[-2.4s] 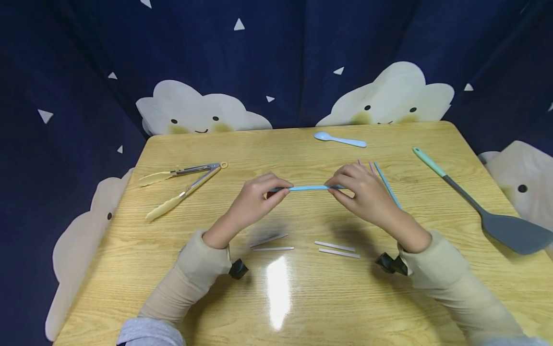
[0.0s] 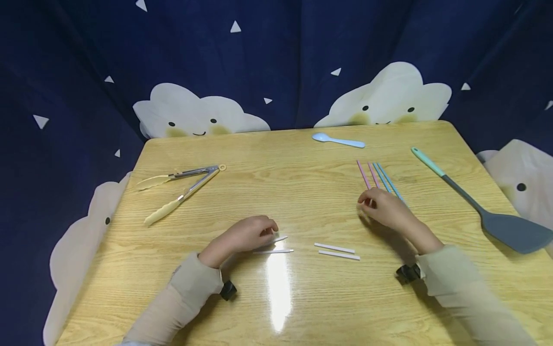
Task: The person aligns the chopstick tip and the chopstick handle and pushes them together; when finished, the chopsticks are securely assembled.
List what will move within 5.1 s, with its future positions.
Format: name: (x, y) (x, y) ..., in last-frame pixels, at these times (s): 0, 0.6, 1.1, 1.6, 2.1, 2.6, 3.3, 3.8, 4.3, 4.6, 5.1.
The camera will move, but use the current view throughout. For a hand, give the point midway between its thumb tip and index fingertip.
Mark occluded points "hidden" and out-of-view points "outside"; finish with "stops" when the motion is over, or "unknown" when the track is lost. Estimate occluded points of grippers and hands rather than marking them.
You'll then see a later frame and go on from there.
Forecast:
white chopstick tip: (277, 240) (274, 240) (271, 231) (273, 214) (276, 195) (281, 191) (284, 187) (285, 189) stops
white chopstick handle: (334, 248) (324, 246) (326, 236) (334, 212) (337, 192) (335, 188) (333, 182) (330, 184) (328, 187) stops
left hand: (277, 234) (275, 239) (274, 231) (278, 214) (281, 196) (286, 190) (286, 186) (288, 189) (287, 191) stops
right hand: (362, 206) (329, 244) (329, 235) (336, 211) (333, 193) (334, 187) (337, 183) (333, 185) (331, 188) (330, 190) (328, 194)

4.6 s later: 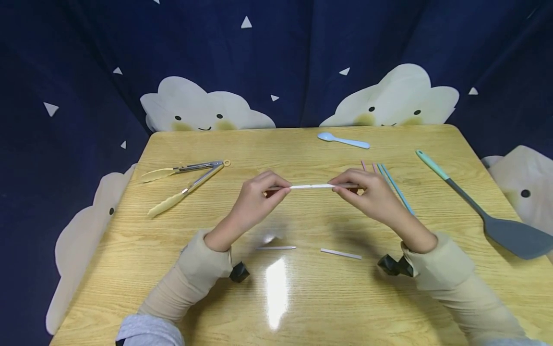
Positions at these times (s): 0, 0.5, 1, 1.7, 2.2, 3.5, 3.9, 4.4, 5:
white chopstick tip: (290, 187) (292, 189) (292, 183) (297, 175) (346, 155) (361, 170) stops
white chopstick handle: (333, 185) (331, 188) (333, 182) (339, 179) (372, 181) (368, 189) (368, 192) (369, 197) (369, 197)
left hand: (293, 189) (294, 191) (294, 185) (290, 176) (277, 180) (281, 229) (282, 243) (278, 249) (277, 245)
right hand: (335, 188) (333, 192) (334, 184) (343, 181) (372, 183) (368, 190) (351, 200) (339, 241) (338, 251)

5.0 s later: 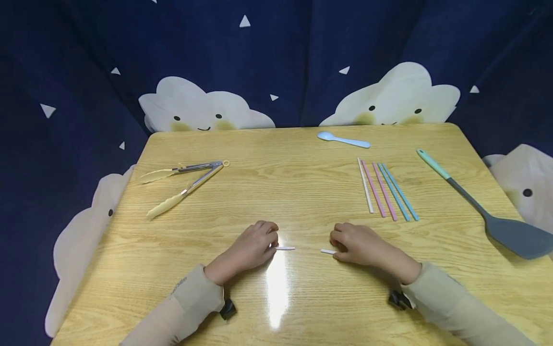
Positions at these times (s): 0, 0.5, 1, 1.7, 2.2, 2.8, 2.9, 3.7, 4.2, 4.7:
white chopstick tip: (276, 248) (278, 236) (277, 206) (282, 177) (285, 171) (289, 168) stops
white chopstick handle: (335, 253) (337, 238) (341, 209) (342, 174) (338, 166) (336, 167) (334, 167) (333, 171) stops
left hand: (277, 246) (277, 237) (277, 209) (279, 178) (283, 172) (287, 169) (287, 169) (288, 172) stops
right hand: (338, 252) (340, 239) (341, 211) (343, 175) (339, 167) (338, 168) (337, 168) (334, 172) stops

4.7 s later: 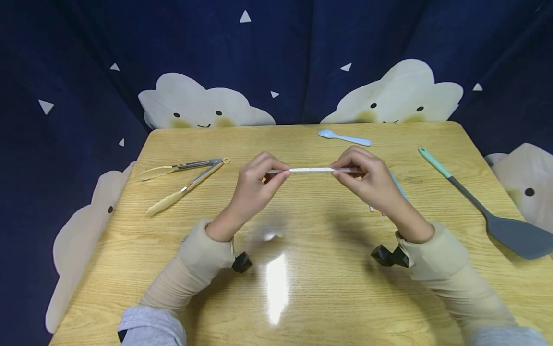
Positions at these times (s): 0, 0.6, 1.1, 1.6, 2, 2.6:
white chopstick tip: (290, 170) (292, 172) (292, 167) (294, 167) (321, 151) (353, 167)
white chopstick handle: (333, 169) (332, 169) (333, 168) (333, 172) (349, 178) (363, 188)
left hand: (292, 172) (293, 173) (293, 169) (289, 165) (277, 156) (285, 165)
right hand: (335, 172) (332, 172) (336, 170) (338, 173) (351, 179) (366, 188)

